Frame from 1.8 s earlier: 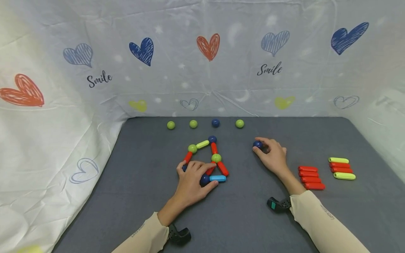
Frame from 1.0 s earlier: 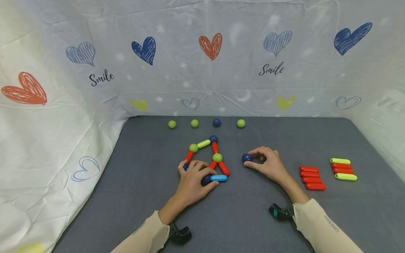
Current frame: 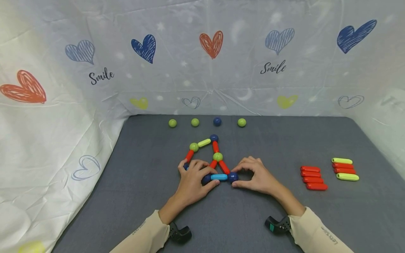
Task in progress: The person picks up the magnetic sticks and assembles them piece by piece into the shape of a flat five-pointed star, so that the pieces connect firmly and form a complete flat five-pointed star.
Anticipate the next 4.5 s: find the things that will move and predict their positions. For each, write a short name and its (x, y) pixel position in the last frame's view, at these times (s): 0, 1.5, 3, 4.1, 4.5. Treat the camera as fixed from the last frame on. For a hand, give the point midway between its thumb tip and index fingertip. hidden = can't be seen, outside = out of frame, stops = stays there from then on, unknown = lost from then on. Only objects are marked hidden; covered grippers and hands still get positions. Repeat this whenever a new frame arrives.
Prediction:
blue magnetic ball: (233, 178) (235, 186) (230, 183) (227, 183) (219, 183)
red magnetic stick: (317, 186) (317, 186) (317, 186) (262, 153) (262, 153)
red magnetic stick: (313, 180) (313, 180) (314, 180) (261, 148) (262, 149)
red magnetic stick: (311, 174) (311, 174) (312, 174) (260, 145) (260, 145)
red magnetic stick: (310, 169) (310, 169) (311, 169) (258, 141) (258, 141)
left hand: (217, 179) (214, 175) (208, 171) (206, 170) (201, 166)
right hand: (231, 180) (230, 172) (310, 178) (255, 147) (260, 148)

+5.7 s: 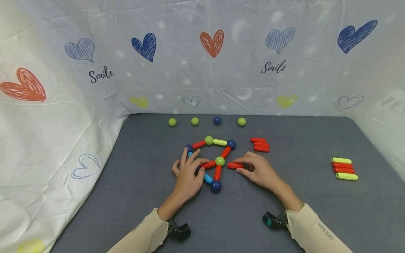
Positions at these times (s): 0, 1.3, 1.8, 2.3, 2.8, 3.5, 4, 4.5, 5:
blue magnetic ball: (215, 186) (213, 189) (213, 189) (213, 189) (211, 189) (210, 189) (210, 189) (209, 188) (207, 188)
red magnetic stick: (261, 149) (258, 151) (248, 154) (242, 155) (239, 157) (237, 158) stops
right hand: (233, 168) (258, 151) (247, 156) (243, 159) (240, 161) (237, 166) (236, 167) (239, 160) (251, 138)

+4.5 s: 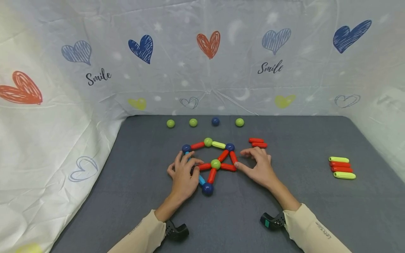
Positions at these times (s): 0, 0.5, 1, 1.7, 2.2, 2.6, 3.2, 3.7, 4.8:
blue magnetic ball: (208, 189) (206, 188) (201, 188) (202, 188) (200, 186) (199, 186) (199, 186) (202, 187) (201, 189)
red magnetic stick: (228, 167) (228, 168) (225, 169) (226, 168) (220, 164) stops
red magnetic stick: (234, 158) (234, 159) (232, 160) (232, 160) (226, 155) stops
green magnetic ball: (239, 122) (239, 122) (239, 122) (237, 128) (237, 139) (237, 150) (237, 161) (236, 162) (234, 165)
left hand: (199, 166) (200, 165) (198, 165) (198, 164) (193, 164) (193, 163) (199, 163) (203, 163) (216, 165)
right hand: (237, 160) (249, 138) (243, 124) (234, 127) (234, 138) (233, 151) (234, 162) (233, 164) (232, 167)

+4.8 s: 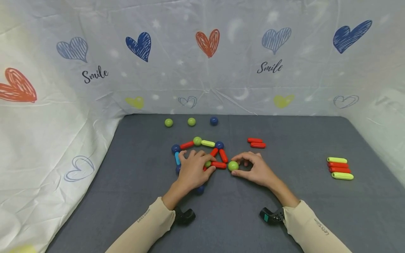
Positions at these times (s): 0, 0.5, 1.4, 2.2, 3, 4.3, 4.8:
magnetic stick and ball assembly: (201, 162) (202, 162) (205, 164) (206, 163) (206, 161) (204, 155) (202, 153)
blue magnetic ball: (199, 190) (198, 190) (189, 189) (187, 187) hidden (178, 154) (176, 149)
red magnetic stick: (219, 165) (219, 165) (218, 174) (218, 174) (214, 174) (202, 170) hidden
red magnetic stick: (223, 156) (224, 156) (229, 170) (230, 171) (227, 171) (214, 173) (206, 171)
red magnetic stick: (258, 145) (258, 145) (258, 145) (258, 145) (258, 145) (252, 151) (233, 166)
green magnetic ball: (233, 166) (231, 167) (231, 182) (228, 182) (223, 184) hidden hidden
right hand: (231, 167) (229, 169) (227, 168) (229, 172) (229, 160) (249, 151) (229, 166)

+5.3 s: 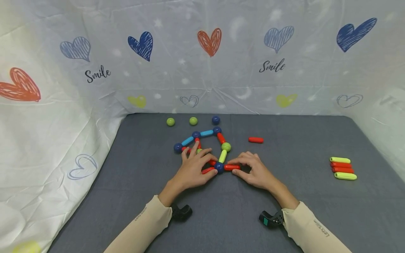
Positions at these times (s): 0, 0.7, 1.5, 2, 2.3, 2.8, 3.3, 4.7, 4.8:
red magnetic stick: (256, 140) (256, 140) (251, 146) (241, 154) (240, 155) (236, 155) stops
left hand: (216, 167) (217, 168) (216, 167) (217, 167) (217, 167) (217, 168) (217, 167) (196, 158) (196, 159)
right hand: (228, 169) (253, 144) (250, 145) (238, 155) (237, 156) (235, 156) (239, 151) (231, 140) (229, 136)

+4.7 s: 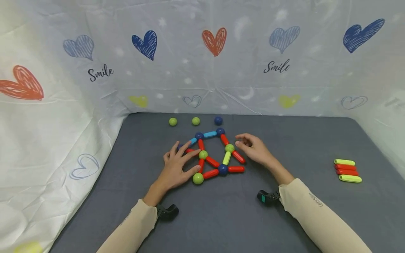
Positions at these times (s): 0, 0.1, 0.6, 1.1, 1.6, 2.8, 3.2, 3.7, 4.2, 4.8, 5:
red magnetic stick: (236, 169) (236, 170) (238, 172) (238, 172) (239, 172) (239, 173) (238, 173) (238, 172) (225, 179) (223, 177) (221, 180)
red magnetic stick: (239, 157) (239, 158) (238, 157) (238, 157) (238, 157) (241, 160) (241, 160) (241, 160) (231, 166) (231, 166) (229, 170)
green magnetic ball: (198, 179) (198, 178) (200, 182) (200, 182) (200, 181) (200, 181) (200, 181) (199, 181) (182, 177) (182, 176) (180, 173)
blue magnetic ball: (218, 121) (218, 121) (218, 121) (218, 122) (223, 123) (254, 162) (252, 168) (251, 168) (239, 178) (237, 179) (235, 183)
right hand: (235, 141) (232, 137) (221, 120) (215, 120) (221, 121) (252, 163) (249, 170) (246, 169) (237, 179) (236, 181) (234, 184)

